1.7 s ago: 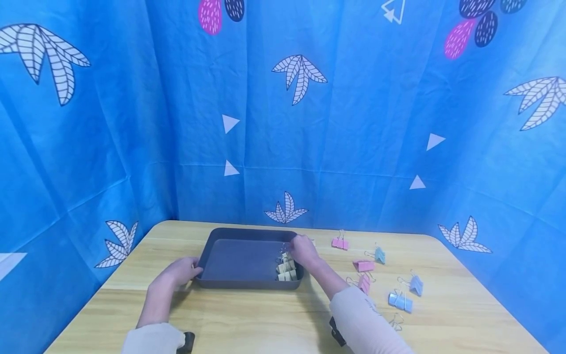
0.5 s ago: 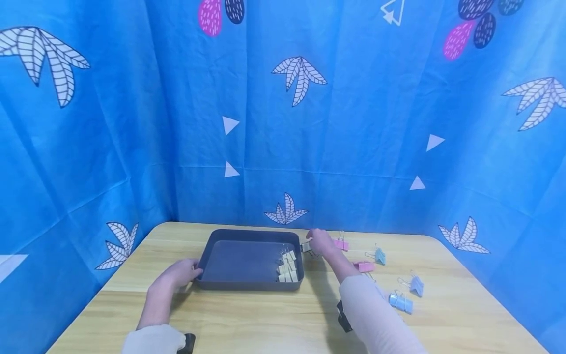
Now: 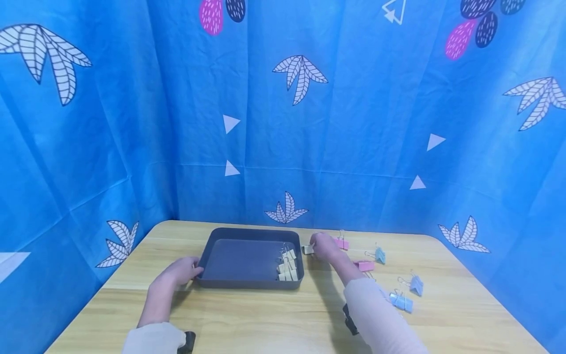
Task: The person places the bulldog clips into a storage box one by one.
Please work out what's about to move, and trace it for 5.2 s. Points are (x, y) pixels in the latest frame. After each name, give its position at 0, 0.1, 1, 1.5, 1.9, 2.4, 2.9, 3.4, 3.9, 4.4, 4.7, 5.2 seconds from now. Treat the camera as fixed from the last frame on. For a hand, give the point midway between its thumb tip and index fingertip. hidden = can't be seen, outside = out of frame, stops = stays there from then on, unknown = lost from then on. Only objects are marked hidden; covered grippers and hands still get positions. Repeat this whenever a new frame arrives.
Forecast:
pale yellow bulldog clip: (309, 250) (310, 251) (314, 256) (315, 258) (317, 258) (318, 255) (317, 250) (312, 244) (300, 246) (290, 250) (280, 253) (271, 260)
right hand: (311, 248) (311, 249) (310, 251) (310, 252) (312, 251) (314, 248) (313, 242) (308, 236) (297, 237) (288, 241) (278, 243) (268, 251)

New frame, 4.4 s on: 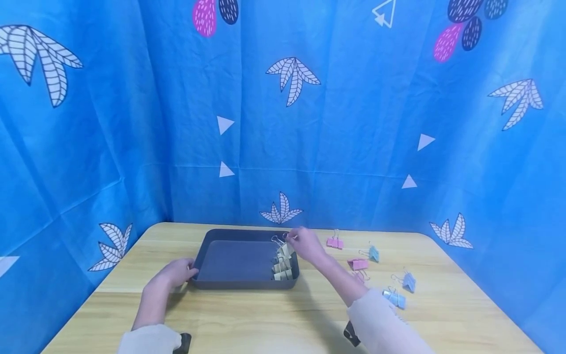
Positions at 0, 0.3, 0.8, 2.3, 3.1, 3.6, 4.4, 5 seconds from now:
pale yellow bulldog clip: (285, 250) (275, 253) (266, 260) (259, 275) (260, 275) stops
right hand: (283, 241) (273, 243) (263, 251) (257, 268) (257, 270) (262, 267) (305, 254) (360, 273)

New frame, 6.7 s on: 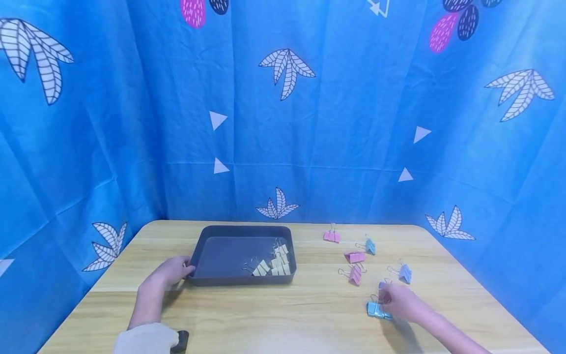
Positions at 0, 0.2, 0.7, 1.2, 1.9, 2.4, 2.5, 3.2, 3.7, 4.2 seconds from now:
teal bulldog clip: (378, 311) (378, 310) (376, 310) (367, 302) (350, 292) (342, 282) (341, 281) (329, 271) (322, 266) (317, 262)
right hand: (378, 307) (378, 307) (376, 307) (366, 300) (350, 290) (342, 281) (340, 279) (329, 270) (323, 266) (318, 262)

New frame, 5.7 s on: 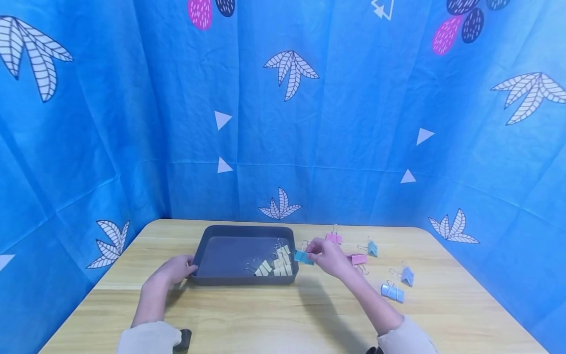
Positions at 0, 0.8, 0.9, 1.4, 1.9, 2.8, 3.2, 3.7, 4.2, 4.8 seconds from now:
teal bulldog clip: (303, 258) (296, 253) (295, 253) (289, 250) (284, 247) (269, 243) (261, 244) (259, 252) (258, 259) (258, 258)
right hand: (304, 257) (296, 252) (294, 251) (289, 249) (283, 246) (269, 242) (260, 242) (260, 248) (256, 252) (263, 252)

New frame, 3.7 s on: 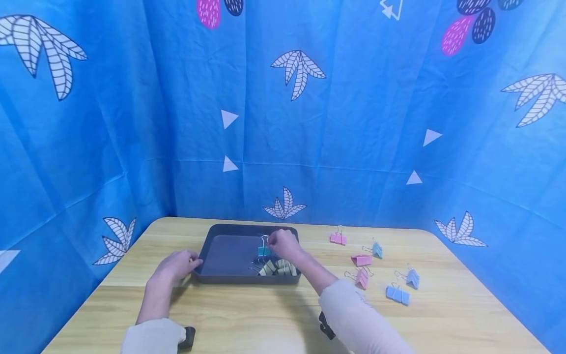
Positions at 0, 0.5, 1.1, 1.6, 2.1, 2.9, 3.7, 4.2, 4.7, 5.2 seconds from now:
right hand: (265, 247) (261, 251) (268, 252) (273, 242) (288, 234) (332, 233) (361, 268) unknown

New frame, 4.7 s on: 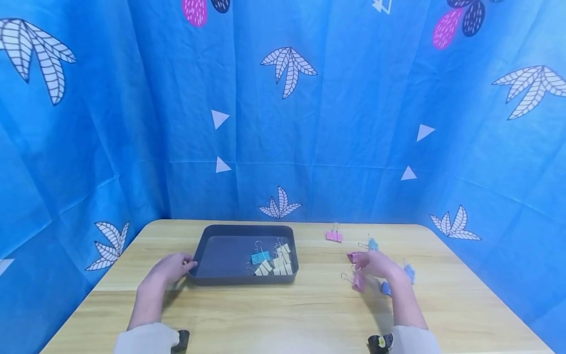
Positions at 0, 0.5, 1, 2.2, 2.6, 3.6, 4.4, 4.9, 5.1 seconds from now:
pink bulldog clip: (358, 281) (355, 281) (357, 282) (348, 259) (342, 253) (313, 248) (290, 247) (280, 248) (277, 248)
right hand: (355, 275) (352, 280) (357, 276) (347, 255) (342, 249) (312, 244) (288, 242) (278, 242) (275, 242)

